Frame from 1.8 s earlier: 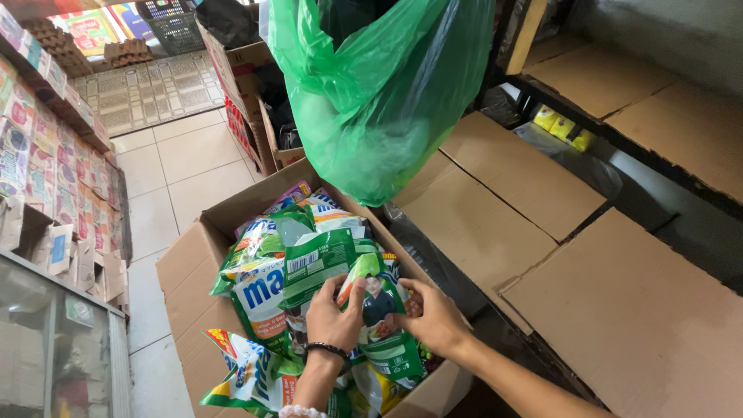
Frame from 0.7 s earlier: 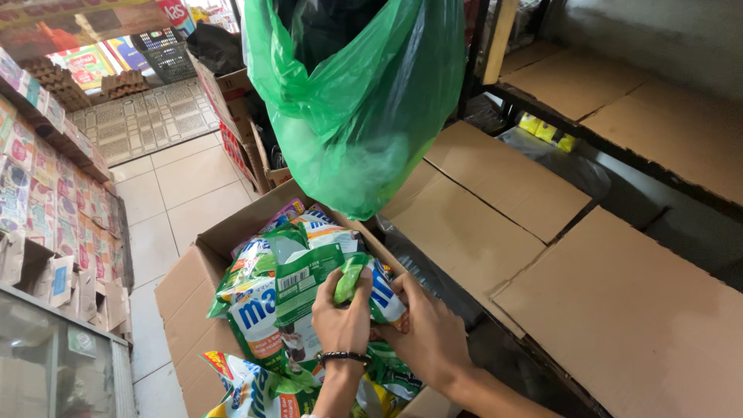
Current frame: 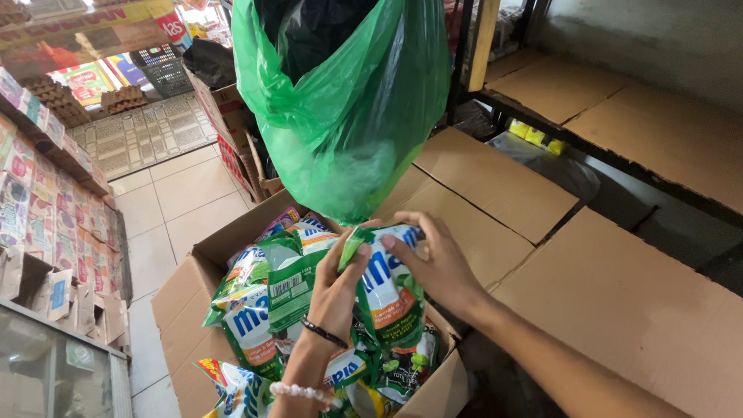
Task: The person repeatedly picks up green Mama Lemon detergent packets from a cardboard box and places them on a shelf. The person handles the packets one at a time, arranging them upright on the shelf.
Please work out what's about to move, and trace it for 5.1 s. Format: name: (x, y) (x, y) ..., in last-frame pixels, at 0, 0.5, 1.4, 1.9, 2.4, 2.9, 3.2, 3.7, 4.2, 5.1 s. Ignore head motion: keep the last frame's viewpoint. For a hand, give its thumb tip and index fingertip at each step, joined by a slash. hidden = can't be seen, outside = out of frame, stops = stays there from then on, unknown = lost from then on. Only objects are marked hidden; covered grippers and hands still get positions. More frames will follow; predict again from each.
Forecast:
green Mama Lemon detergent packet: (387, 288) (401, 266) (402, 273) (405, 265) (411, 260) (415, 241) (423, 253) (448, 251) (497, 245) (639, 256)
left hand: (368, 249)/(377, 230) (376, 207)/(395, 184) (391, 227)/(377, 209) (353, 186)/(365, 199) (337, 175)/(370, 192) (347, 219)/(385, 211) (360, 222)/(396, 225) (383, 221)/(414, 227) (440, 208)/(469, 228) (586, 200)/(551, 221)
right hand: (387, 239)/(400, 215) (428, 193)/(417, 204) (418, 190)/(424, 184) (412, 178)/(422, 181) (431, 164)/(419, 178) (447, 96)/(424, 131) (506, 93)/(452, 128) (532, 236)/(475, 232) (534, 272)/(523, 260) (697, 285)/(659, 277)

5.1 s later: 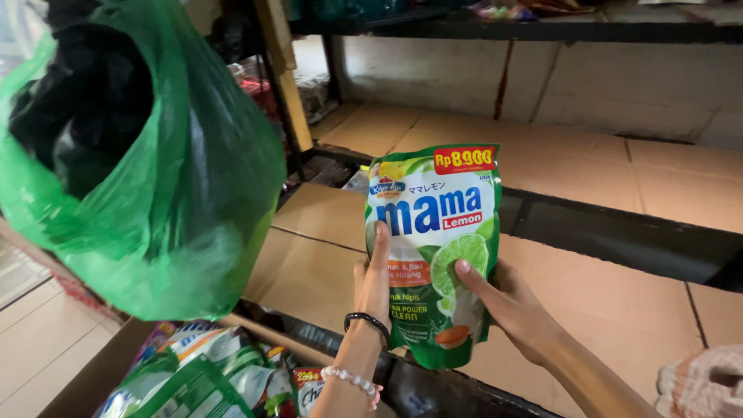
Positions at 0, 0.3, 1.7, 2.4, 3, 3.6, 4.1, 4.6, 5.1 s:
green Mama Lemon detergent packet: (434, 253) (469, 251) (691, 262) outside outside outside outside outside outside
left hand: (380, 227)/(381, 247) (418, 218)/(419, 235) (644, 206)/(657, 248) (735, 210)/(742, 233) (735, 228)/outside (733, 234)/(734, 273) (736, 226)/outside (723, 212)/outside outside
right hand: (462, 262)/(456, 263) (499, 262)/(490, 263) (730, 289)/(697, 292) outside (714, 321)/outside (703, 311)/outside (698, 305)/outside (704, 289)/outside (742, 262)/outside

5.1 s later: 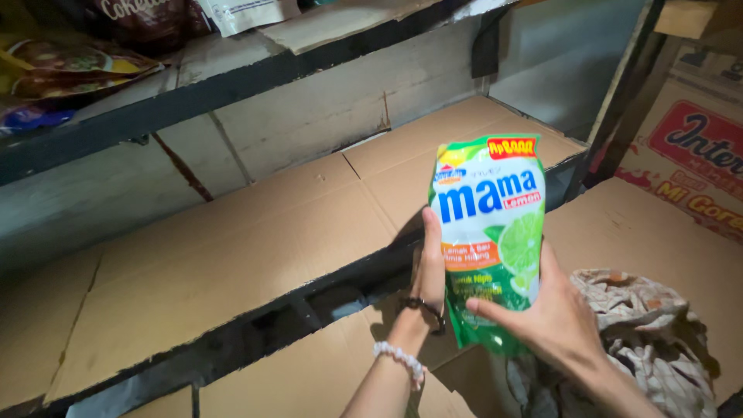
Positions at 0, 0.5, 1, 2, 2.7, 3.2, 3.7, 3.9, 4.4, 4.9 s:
green Mama Lemon detergent packet: (489, 237) (496, 163) (492, 113) (487, 88) (486, 71) (487, 70) (486, 71) (486, 72) (482, 74) (475, 76)
left hand: (425, 214)/(469, 213) (454, 146)/(468, 154) (444, 103)/(449, 111) (447, 87)/(455, 93) (472, 110)/(453, 110) (478, 112)/(464, 101) (483, 114)/(460, 101) (484, 119)/(448, 114) (490, 129)/(451, 124) (496, 129)/(456, 123)
right hand: (468, 302)/(523, 233) (484, 219)/(515, 167) (484, 167)/(512, 118) (464, 144)/(503, 100) (474, 129)/(510, 92) (479, 144)/(480, 115) (472, 149)/(475, 125) (472, 151)/(471, 124) (473, 150)/(469, 127) (461, 144)/(463, 125)

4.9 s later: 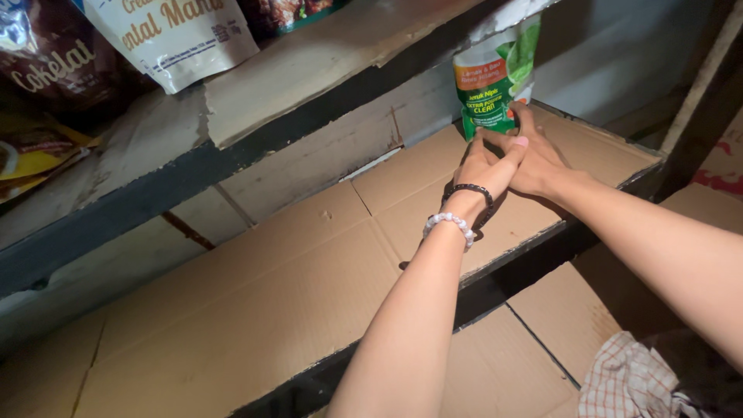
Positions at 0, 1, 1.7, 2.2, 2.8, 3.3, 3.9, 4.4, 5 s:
green Mama Lemon detergent packet: (493, 73) (482, 77) (487, 73) (479, 66) stops
left hand: (526, 143)/(471, 130) (539, 149)/(498, 131) (542, 152)/(502, 130) (538, 166)/(504, 135) (517, 212)/(485, 173) (487, 271)/(452, 226) (464, 357)/(423, 294) outside/(397, 397) outside
right hand: (480, 158)/(480, 130) (476, 163)/(477, 127) (491, 156)/(492, 129) (486, 165)/(490, 142) (465, 195)/(476, 176) (430, 252)/(444, 218) (398, 327)/(415, 280) (378, 408)/(397, 347) outside/(375, 408)

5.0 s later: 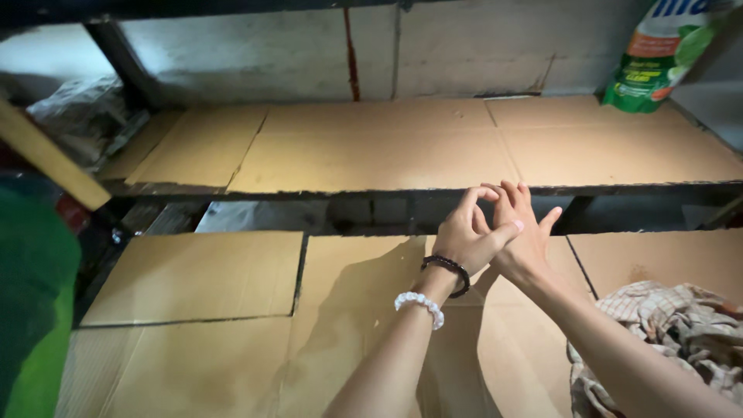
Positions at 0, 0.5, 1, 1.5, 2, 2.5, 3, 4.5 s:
left hand: (518, 229)/(494, 203) (444, 272)/(415, 253) (353, 323)/(325, 308) (297, 365)/(263, 354) (260, 405)/(224, 407) outside outside outside
right hand: (472, 217)/(495, 189) (401, 269)/(413, 227) (319, 326)/(322, 284) (257, 375)/(259, 336) outside/(218, 386) outside outside outside

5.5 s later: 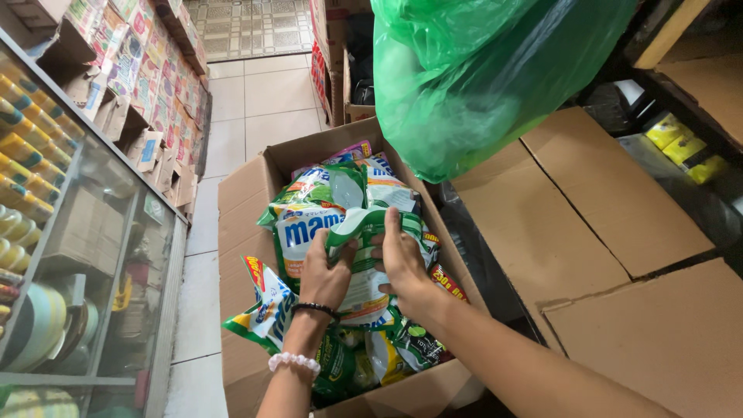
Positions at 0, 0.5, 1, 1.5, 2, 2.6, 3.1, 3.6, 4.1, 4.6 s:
green Mama Lemon detergent packet: (366, 261) (375, 274) (374, 280) (394, 259) (381, 279) (393, 283) (399, 275) (394, 255) (386, 234) (389, 235)
left hand: (354, 240)/(346, 234) (335, 249)/(354, 242) (332, 267)/(342, 261) (356, 257)/(356, 244) (309, 255)/(317, 286) (350, 230)/(383, 248) (353, 228)/(375, 242) (368, 231)/(375, 230) (343, 191)/(363, 197) (339, 185)/(365, 194)
right hand: (394, 213)/(374, 241) (397, 242)/(373, 274) (395, 259)/(370, 264) (409, 234)/(378, 262) (402, 256)/(387, 260) (411, 275)/(389, 269) (421, 269)/(410, 219) (434, 196)/(401, 204) (420, 186)/(394, 184) (422, 180)/(404, 180)

